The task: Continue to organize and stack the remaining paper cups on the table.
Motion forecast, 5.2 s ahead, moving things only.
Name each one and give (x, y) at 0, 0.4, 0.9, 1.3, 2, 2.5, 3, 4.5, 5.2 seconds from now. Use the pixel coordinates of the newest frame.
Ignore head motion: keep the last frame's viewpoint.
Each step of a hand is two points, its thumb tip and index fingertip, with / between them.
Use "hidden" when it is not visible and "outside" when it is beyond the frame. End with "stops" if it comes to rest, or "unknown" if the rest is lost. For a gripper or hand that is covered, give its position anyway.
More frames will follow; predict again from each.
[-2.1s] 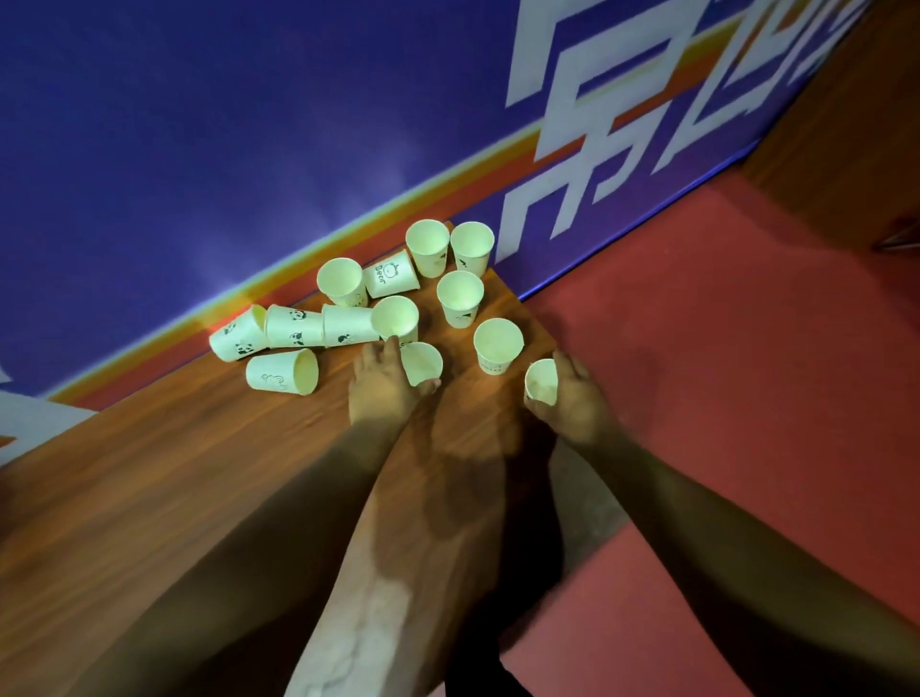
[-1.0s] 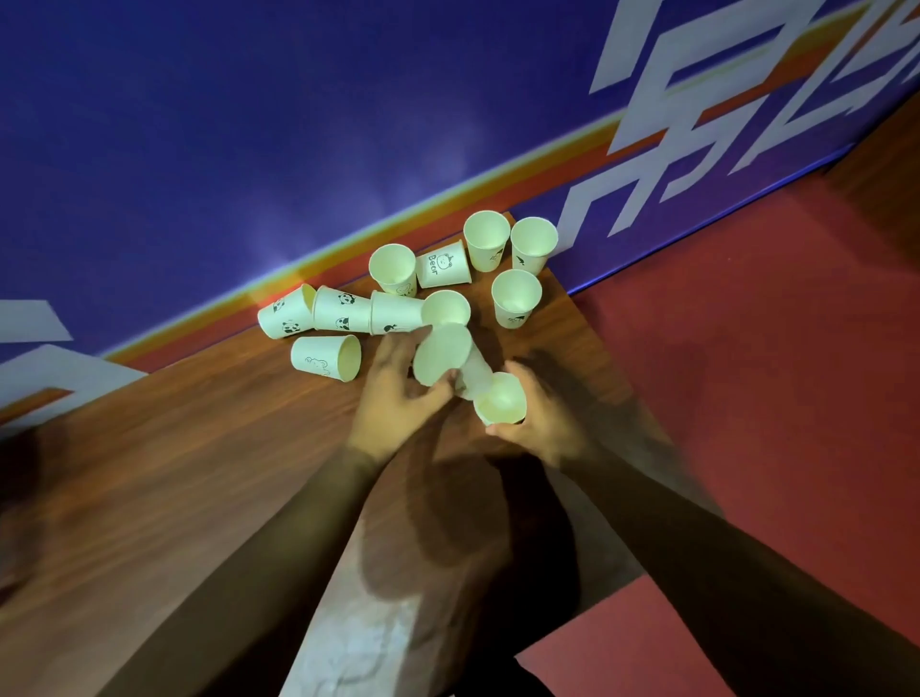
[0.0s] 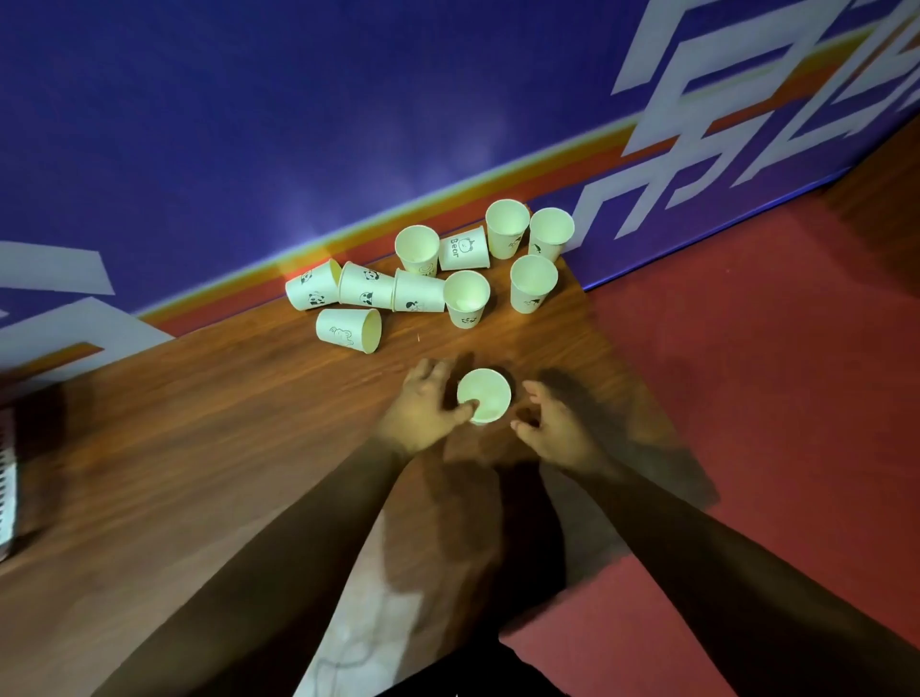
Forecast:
white paper cup with line drawing: (349, 329) (348, 329) (349, 339) (357, 347) (419, 351) (485, 390) (483, 402) hidden hidden
white paper cup: (466, 297) (466, 297) (467, 296) (472, 280) (488, 399) hidden hidden hidden hidden
white paper cup: (532, 282) (532, 282) (532, 282) (532, 282) (532, 282) (532, 282) (529, 279) (489, 396) hidden
white paper cup with black print: (418, 292) (418, 292) (418, 292) (418, 292) (418, 292) (418, 292) (418, 292) (436, 325) (471, 391)
left hand: (474, 402)/(456, 356) (384, 358)/(366, 325) (360, 357)/(365, 312) (376, 364)/(342, 329) (433, 361)/(399, 327) (504, 414)/(478, 365) (422, 328)/(393, 310) (416, 330)/(413, 342) (493, 422)/(463, 357)
right hand: (511, 425)/(525, 383) (511, 346)/(525, 311) (479, 316)/(474, 298) (486, 299)/(490, 296) (490, 438)/(478, 353) (550, 345)/(555, 297) (515, 296)/(545, 240) (487, 423)/(484, 357) (526, 403)/(522, 357)

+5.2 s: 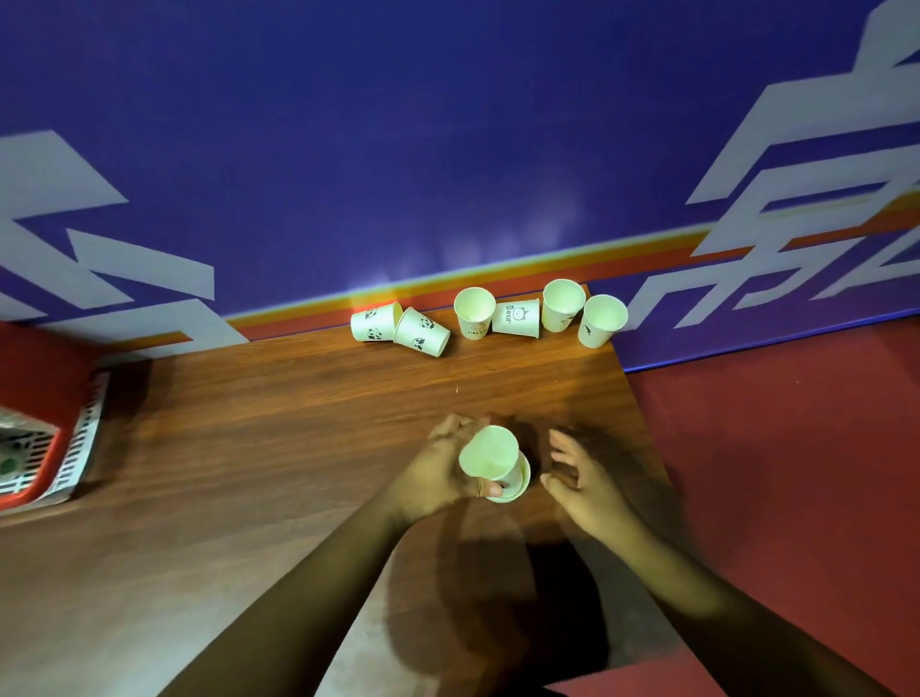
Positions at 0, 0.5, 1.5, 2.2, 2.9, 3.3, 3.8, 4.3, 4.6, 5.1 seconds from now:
white paper cup (base of nested stack): (505, 479) (501, 481) (498, 403) (502, 390) (479, 394) (463, 395) (442, 401) (424, 400) (417, 394) (392, 388)
white paper cup with black print: (492, 457) (502, 476) hidden hidden hidden hidden hidden hidden hidden hidden
white paper cup: (601, 319) (601, 319) (605, 326) (518, 348) hidden hidden hidden hidden hidden hidden
white paper cup: (562, 305) (562, 305) (562, 305) (562, 305) (572, 308) (487, 328) hidden hidden hidden hidden
white paper cup with bear print: (516, 318) (516, 318) (516, 318) (516, 318) (516, 318) (516, 318) (516, 317) (526, 309) (454, 325) hidden
left hand: (504, 494)/(491, 422) (498, 512)/(502, 437) (518, 371)/(501, 365) (523, 359)/(516, 358) (495, 369)/(487, 364) (478, 364)/(474, 368) (444, 370)/(444, 371) (424, 368)/(430, 373) (421, 367)/(419, 359) (384, 359)/(390, 356)
right hand: (542, 481)/(548, 434) (531, 494)/(512, 461) (613, 346)/(610, 342) (541, 342)/(527, 337) (586, 316)/(581, 317) (517, 324)/(513, 316) (527, 312)/(543, 321) (540, 311)/(540, 321) (480, 313)/(474, 310) (480, 326)/(479, 313)

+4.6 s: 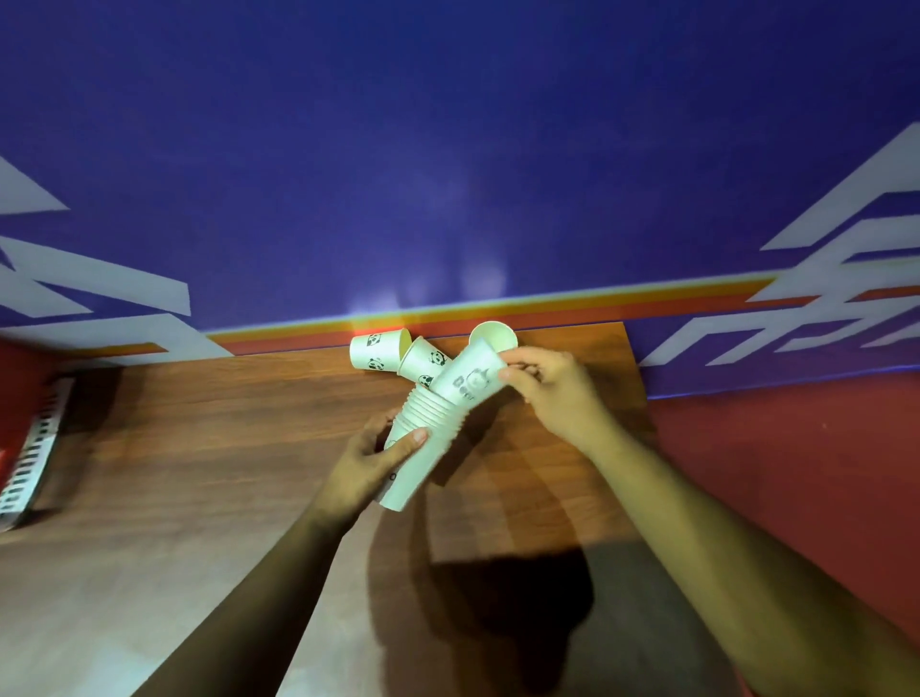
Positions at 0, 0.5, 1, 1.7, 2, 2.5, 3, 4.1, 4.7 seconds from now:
white paper cup (base of nested stack): (418, 451) (383, 440) (362, 441) (314, 452) (303, 451) (294, 454) (290, 441) (184, 502) outside
white paper cup: (493, 339) (491, 347) (431, 360) hidden hidden hidden hidden hidden hidden
white paper cup with panda print: (424, 362) (424, 362) (424, 362) (427, 365) (431, 383) (371, 357) hidden hidden hidden
white paper cup with panda print: (378, 351) (378, 351) (378, 351) (378, 351) (378, 351) (378, 351) (378, 351) (236, 408) hidden
left hand: (426, 434)/(425, 415) (382, 419)/(390, 407) (369, 430)/(368, 408) (310, 444)/(315, 418) (299, 443)/(305, 415) (292, 455)/(300, 419) (282, 441)/(292, 409) (179, 522)/(190, 461) outside
right hand: (503, 371)/(496, 366) (499, 372)/(499, 354) (466, 349)/(458, 344) (414, 369)/(436, 335) (430, 406)/(442, 368) (353, 375)/(368, 319) (339, 369)/(335, 369) (253, 411)/(245, 406) outside

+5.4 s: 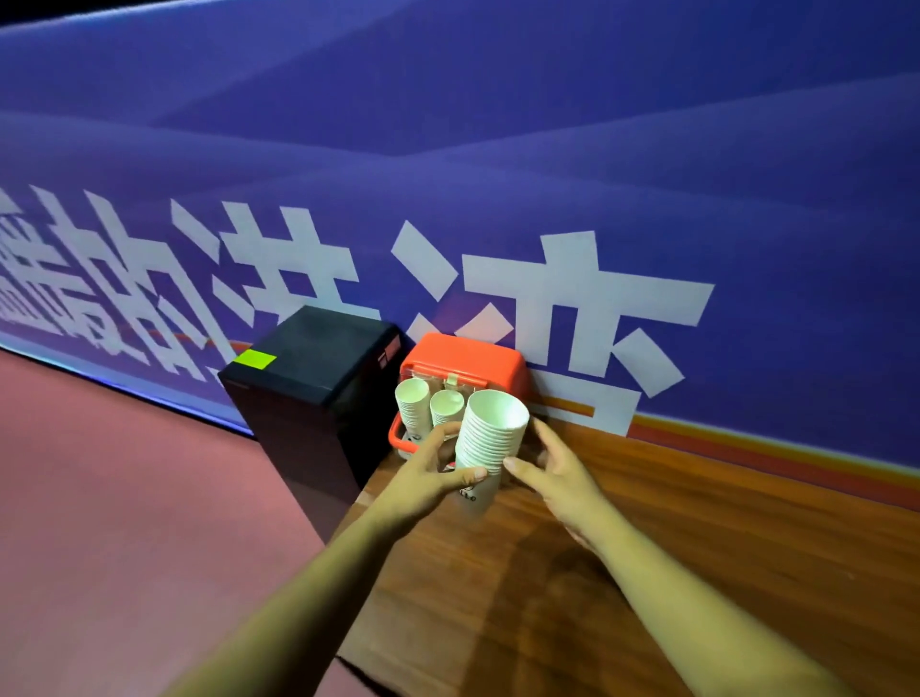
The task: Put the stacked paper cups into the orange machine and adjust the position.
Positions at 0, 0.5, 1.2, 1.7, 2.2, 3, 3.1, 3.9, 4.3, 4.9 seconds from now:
white paper cup (base of nested stack): (487, 443) (490, 416) (479, 410) (482, 418) (477, 420) (478, 421) (479, 421) (452, 396) stops
left hand: (488, 474)/(473, 430) (483, 442)/(470, 419) (465, 435)/(472, 415) (465, 437)/(473, 422) (459, 450)/(473, 429) (436, 418)/(435, 420) (436, 419)/(435, 421) (421, 408)/(408, 386) (419, 407)/(406, 386) (407, 418)/(401, 384)
right hand: (505, 459)/(523, 406) (500, 444)/(508, 414) (484, 439)/(505, 419) (481, 442)/(499, 418) (476, 444)/(497, 429) (471, 448)/(500, 431) (472, 448)/(499, 432) (464, 397)/(472, 379) (463, 397)/(469, 380) (453, 411)/(459, 408)

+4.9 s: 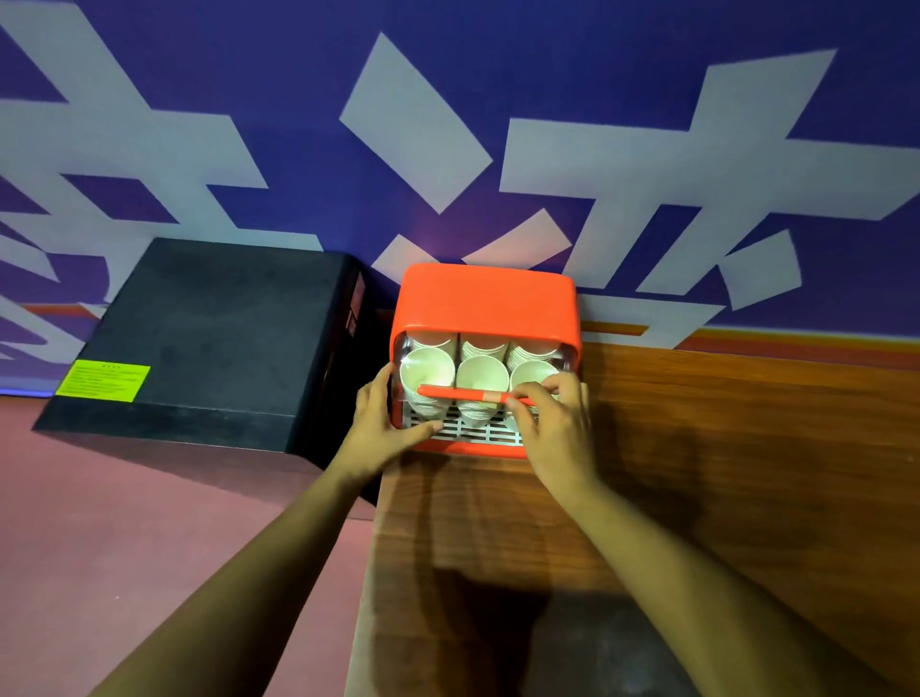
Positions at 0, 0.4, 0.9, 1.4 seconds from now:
clear lid with orange handle: (482, 375) (484, 382) (482, 393) (481, 401)
left hand: (439, 425)/(403, 363) (429, 403)/(405, 368) (426, 419)/(393, 383) (424, 432)/(402, 396)
right hand: (513, 401)/(519, 393) (504, 409)/(577, 386) (515, 427)/(569, 403) (520, 447)/(564, 423)

